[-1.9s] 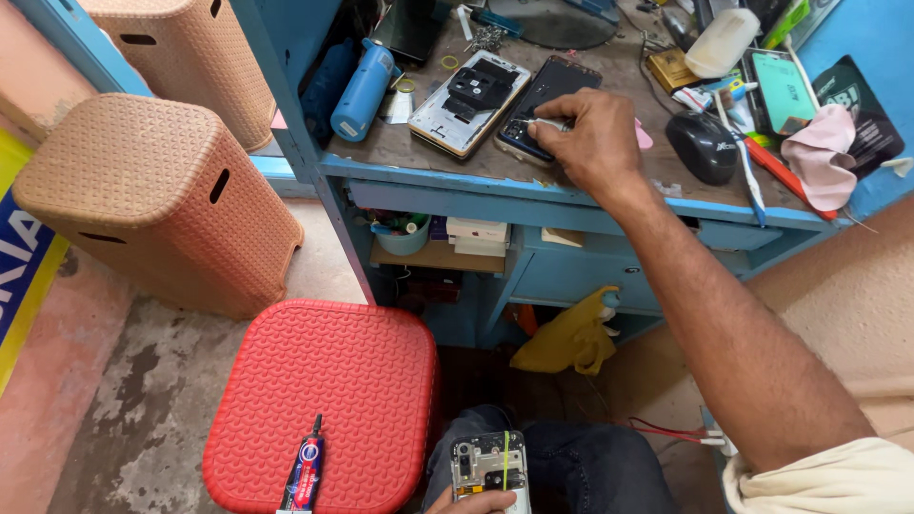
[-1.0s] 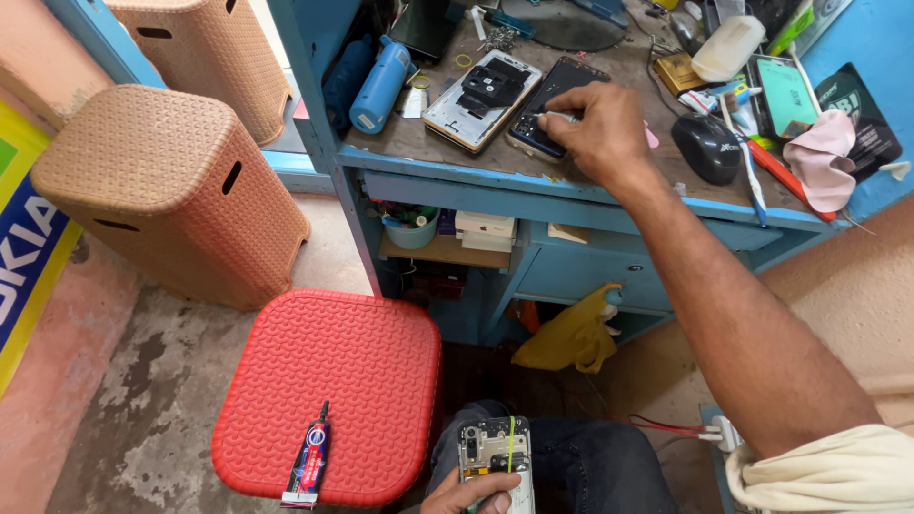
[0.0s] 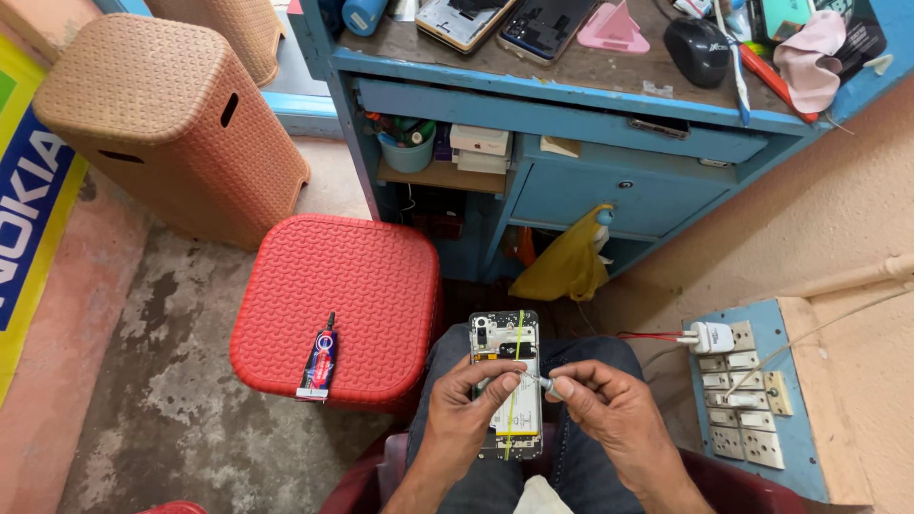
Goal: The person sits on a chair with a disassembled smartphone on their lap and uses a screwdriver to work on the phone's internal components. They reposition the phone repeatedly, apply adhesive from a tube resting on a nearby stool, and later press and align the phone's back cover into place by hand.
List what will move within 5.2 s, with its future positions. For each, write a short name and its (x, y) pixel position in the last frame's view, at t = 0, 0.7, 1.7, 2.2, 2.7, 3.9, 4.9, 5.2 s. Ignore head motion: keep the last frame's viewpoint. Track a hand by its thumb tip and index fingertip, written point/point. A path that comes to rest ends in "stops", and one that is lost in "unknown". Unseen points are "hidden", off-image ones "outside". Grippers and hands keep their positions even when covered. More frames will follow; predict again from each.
disassembled smartphone with yellow rubber band: (508, 383) (509, 385) (514, 388) (516, 387) (517, 382) (508, 357) stops
small silver precision screwdriver: (556, 385) (577, 394) (585, 395) (587, 374) (571, 364) (567, 363) (563, 362) (558, 361)
left hand: (515, 380)/(523, 371) (521, 384)/(527, 377) (527, 388)/(535, 378) (523, 392)/(536, 376) (520, 394)/(538, 374) (499, 394)/(524, 367) stops
right hand: (566, 385)/(553, 379) (564, 398)/(558, 381) (572, 401)/(567, 384) (573, 378)/(578, 356) (562, 369)/(571, 350) (551, 354)/(560, 346) (546, 356)/(557, 315) (547, 357)/(553, 332)

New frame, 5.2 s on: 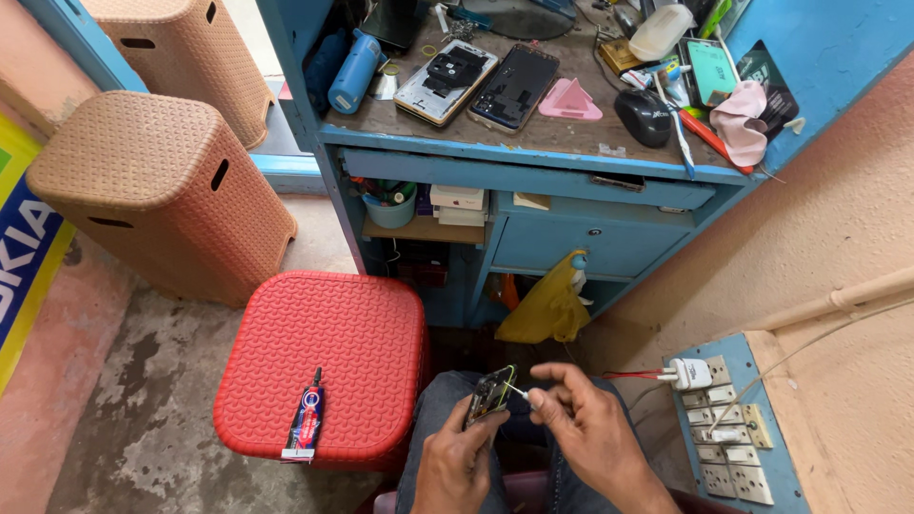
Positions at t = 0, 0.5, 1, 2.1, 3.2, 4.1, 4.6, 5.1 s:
disassembled smartphone with yellow rubber band: (488, 401) (487, 424) (480, 409) (498, 423) (500, 432) (499, 433) (500, 431) (498, 421)
small silver precision screwdriver: (543, 404) (596, 132) (549, 79) (563, 430) (563, 434) (567, 434) (563, 429) (550, 423)
left hand: (481, 440)/(505, 412) (490, 440)/(496, 425) (487, 429)/(495, 417) (509, 427)/(514, 406) (504, 422)/(515, 418) (505, 423)/(516, 414) (510, 426)/(516, 413) (505, 431)/(514, 414)
right hand: (532, 401)/(536, 375) (581, 137)/(592, 123) (537, 81)/(540, 67) (554, 441)/(550, 417) (555, 443)/(549, 420) (557, 444)/(551, 420) (553, 436)/(552, 409) (543, 433)/(542, 410)

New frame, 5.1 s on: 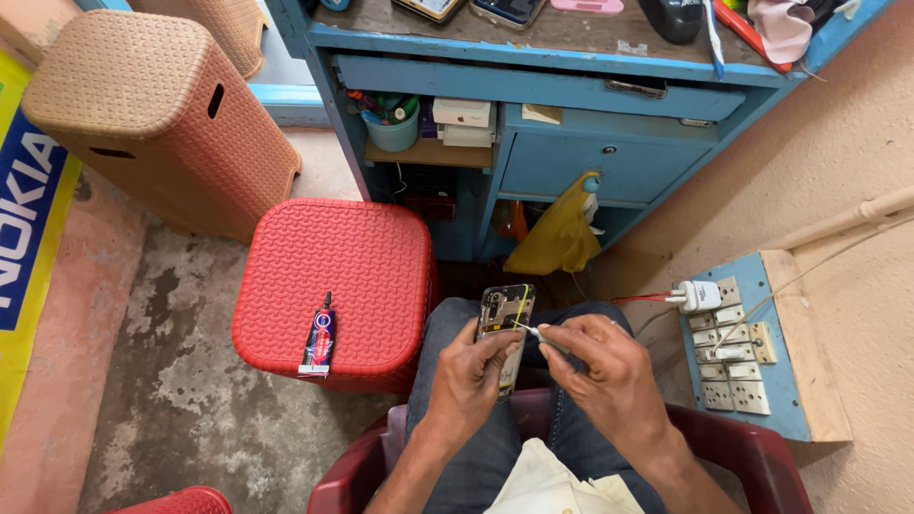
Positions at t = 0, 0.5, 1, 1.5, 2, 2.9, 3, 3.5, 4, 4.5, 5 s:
disassembled smartphone with yellow rubber band: (503, 340) (501, 322) (503, 322) (504, 322) (500, 320) (501, 320) (503, 322) (506, 352) (508, 353) (506, 352) (504, 344)
small silver precision screwdriver: (553, 340) (550, 346) (547, 341) (551, 344) (547, 344) (550, 344) (553, 344) (574, 350) (572, 355) (564, 343) (531, 324)
right hand: (545, 350)/(545, 328) (532, 348)/(546, 327) (537, 337)/(541, 330) (533, 345)/(541, 322) (531, 339)/(539, 330) (533, 341)/(544, 327) (534, 337)/(544, 333) (559, 355)/(562, 336) (553, 360)/(551, 340) (547, 348)/(549, 327) (518, 327)/(520, 307)

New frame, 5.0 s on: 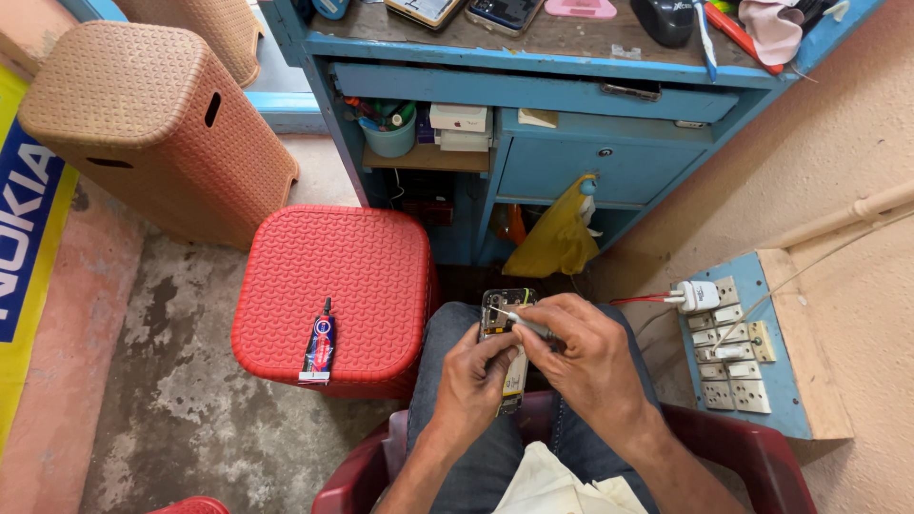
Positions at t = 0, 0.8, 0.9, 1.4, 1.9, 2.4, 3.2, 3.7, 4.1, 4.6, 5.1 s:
disassembled smartphone with yellow rubber band: (504, 347) (510, 354) (510, 356) (509, 354) (507, 354) (506, 349) (501, 323) stops
small silver precision screwdriver: (531, 327) (558, 344) (558, 345) (566, 351) (572, 352) (541, 332) stops
left hand: (513, 350)/(520, 336) (518, 350)/(527, 337) (517, 349)/(527, 338) (514, 346)/(524, 340) (518, 348)/(526, 339) (516, 353)/(525, 337) (497, 356)/(513, 331) (493, 357)/(514, 329) stops
right hand: (518, 330)/(520, 310) (565, 347)/(556, 335) (565, 349)/(555, 339) (562, 352)/(554, 340) (561, 352)/(556, 338) (526, 332)/(529, 312) (525, 337)/(535, 321) (521, 334)/(526, 316) stops

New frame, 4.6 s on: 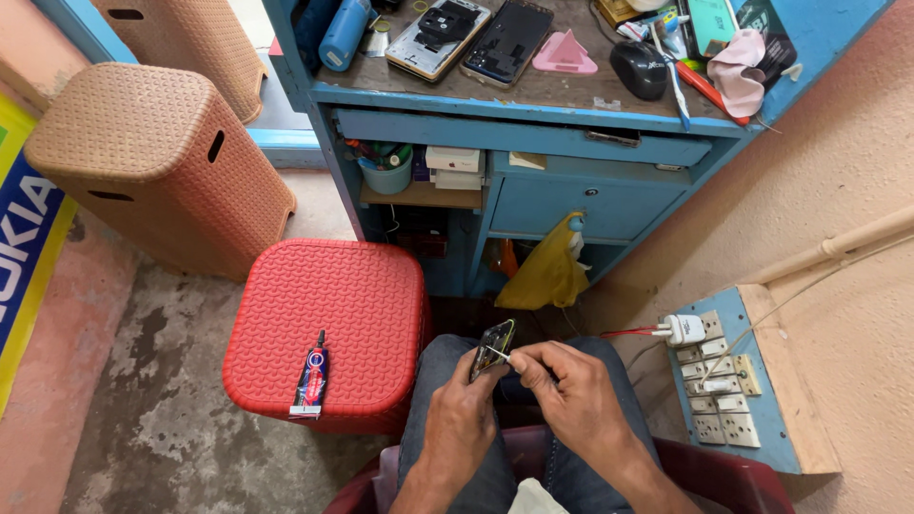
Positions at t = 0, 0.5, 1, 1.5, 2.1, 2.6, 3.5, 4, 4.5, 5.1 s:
disassembled smartphone with yellow rubber band: (491, 356) (490, 354) (490, 353) (489, 356) (476, 369) (469, 367) (475, 380) (496, 387) stops
small silver precision screwdriver: (526, 367) (530, 369) (531, 370) (518, 369) (560, 269) (544, 32) (540, 274) (558, 385) stops
left hand: (484, 388)/(503, 361) (482, 390)/(501, 362) (482, 390)/(499, 360) (478, 393)/(498, 364) (472, 389)/(491, 368) (487, 390)/(495, 379) (483, 378)/(481, 362) (505, 382)/(511, 368) stops
right hand: (511, 365)/(513, 350) (513, 367)/(514, 348) (516, 368)/(522, 324) (518, 364)/(518, 338) (550, 280)/(553, 261) (529, 36)/(533, 20) (540, 283)/(538, 260) (544, 398)/(543, 375) stops

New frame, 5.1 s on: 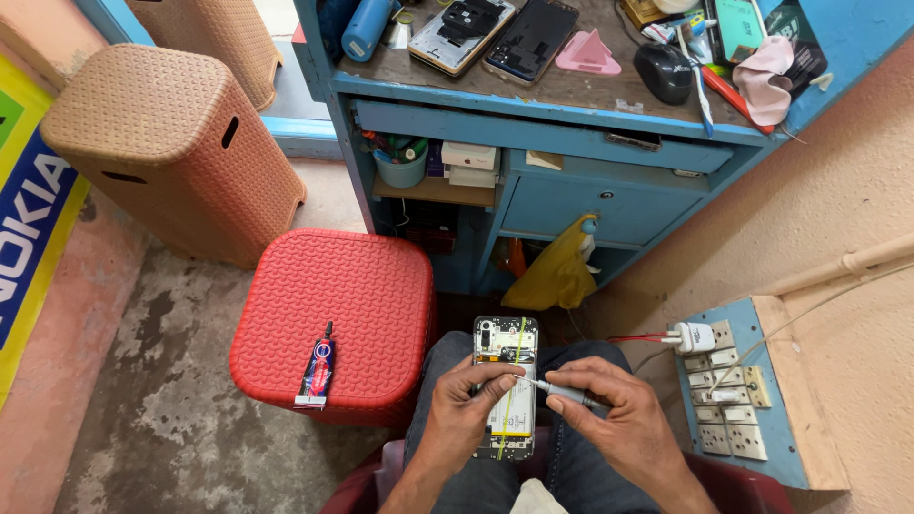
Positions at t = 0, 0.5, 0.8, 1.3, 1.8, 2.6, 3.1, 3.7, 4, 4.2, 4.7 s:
disassembled smartphone with yellow rubber band: (506, 388) (505, 389) (507, 389) (504, 377) (500, 356) stops
small silver precision screwdriver: (568, 393) (572, 387) (551, 360) (546, 358) (548, 356) (551, 360) stops
right hand: (553, 404)/(549, 378) (558, 396)/(557, 368) (546, 372)/(548, 345) (537, 368)/(539, 343) (531, 359)/(542, 339) (534, 358)/(542, 344) (533, 359)/(540, 341) (535, 356)/(542, 333) (538, 354)/(546, 320) stops

